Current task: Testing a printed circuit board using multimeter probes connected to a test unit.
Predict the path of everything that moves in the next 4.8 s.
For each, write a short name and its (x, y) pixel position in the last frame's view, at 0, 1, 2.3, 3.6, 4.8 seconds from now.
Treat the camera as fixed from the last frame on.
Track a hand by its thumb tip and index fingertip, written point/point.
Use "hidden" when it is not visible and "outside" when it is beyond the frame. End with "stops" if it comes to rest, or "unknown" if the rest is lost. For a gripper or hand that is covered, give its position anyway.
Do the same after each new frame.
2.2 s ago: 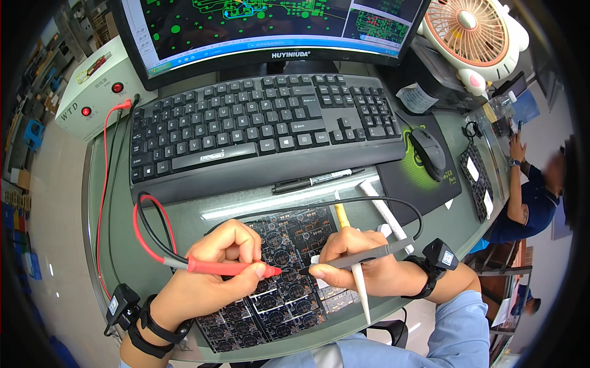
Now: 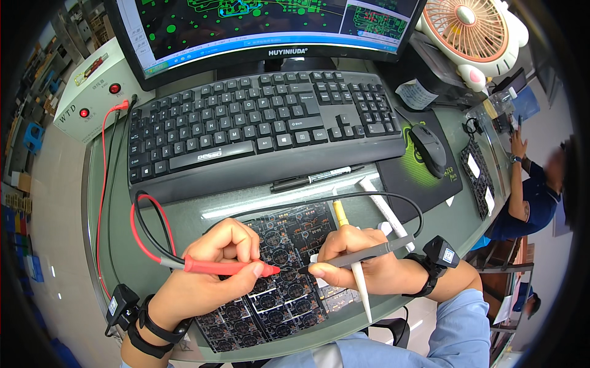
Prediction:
left hand: (262, 267)/(243, 259) (262, 269)/(242, 260) (262, 270)/(242, 260) (251, 254)/(236, 247) (255, 258)/(235, 252)

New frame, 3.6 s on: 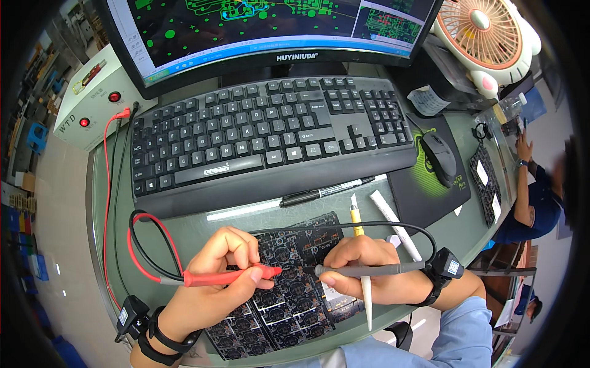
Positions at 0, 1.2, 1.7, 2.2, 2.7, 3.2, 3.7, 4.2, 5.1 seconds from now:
dark gray test probe: (365, 270) (365, 270) (365, 272) (364, 270) (364, 269) (364, 268) (363, 266) (362, 265) (313, 227)
white and yellow craft knife: (363, 267) (364, 266) (361, 267) (360, 266) (360, 266) (359, 266) (357, 266) (354, 266) (316, 227)
left hand: (260, 270)/(245, 263) (264, 272)/(245, 267) (265, 272)/(246, 267) (262, 269)/(244, 263) (261, 269)/(244, 263) (261, 264)/(243, 261) (261, 263)/(244, 260) (257, 261)/(242, 257) (245, 253)/(237, 251)

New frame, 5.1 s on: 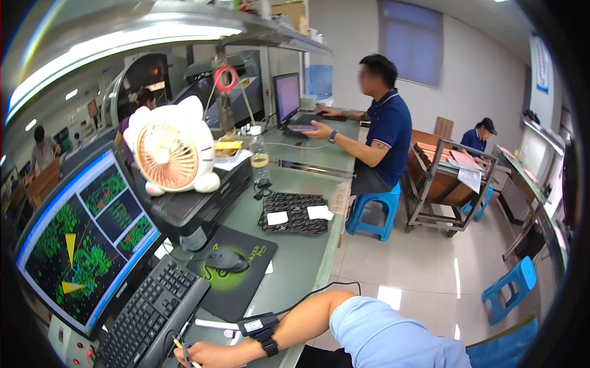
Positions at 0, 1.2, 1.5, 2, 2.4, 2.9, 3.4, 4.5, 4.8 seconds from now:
dark gray test probe: (186, 355) (193, 346) (202, 348) (203, 349) (214, 354) stops
white and yellow craft knife: (187, 354) (201, 353) (209, 357) (208, 355) (214, 360) stops
right hand: outside/(194, 367) (190, 367)/(197, 359) outside/(201, 364) outside/(199, 364) outside/(208, 367) stops

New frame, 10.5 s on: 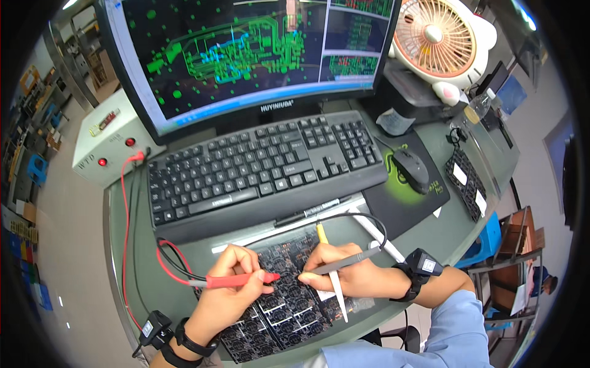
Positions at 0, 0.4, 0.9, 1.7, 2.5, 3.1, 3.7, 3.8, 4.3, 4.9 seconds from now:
red test probe: (237, 281) (239, 287) (238, 288) (238, 288) (242, 297) (234, 280) (238, 280) stops

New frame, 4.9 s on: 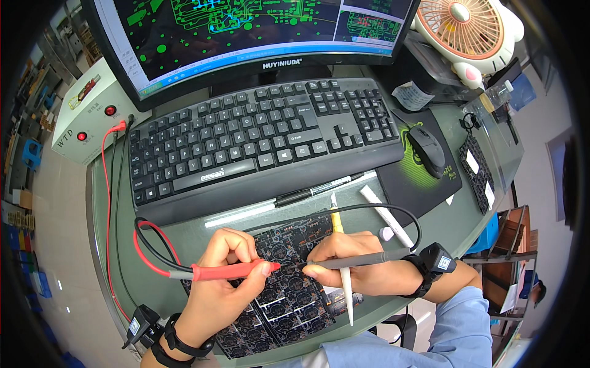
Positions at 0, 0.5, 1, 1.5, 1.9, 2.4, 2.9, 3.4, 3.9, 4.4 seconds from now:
red test probe: (231, 271) (233, 276) (235, 274) (242, 271) (243, 267) (238, 267) stops
left hand: (265, 267)/(244, 258) (271, 268)/(250, 263) (273, 266)/(252, 258) (275, 268)/(255, 260) (269, 263)/(254, 255) (270, 263)/(251, 258) (274, 266)/(253, 260) stops

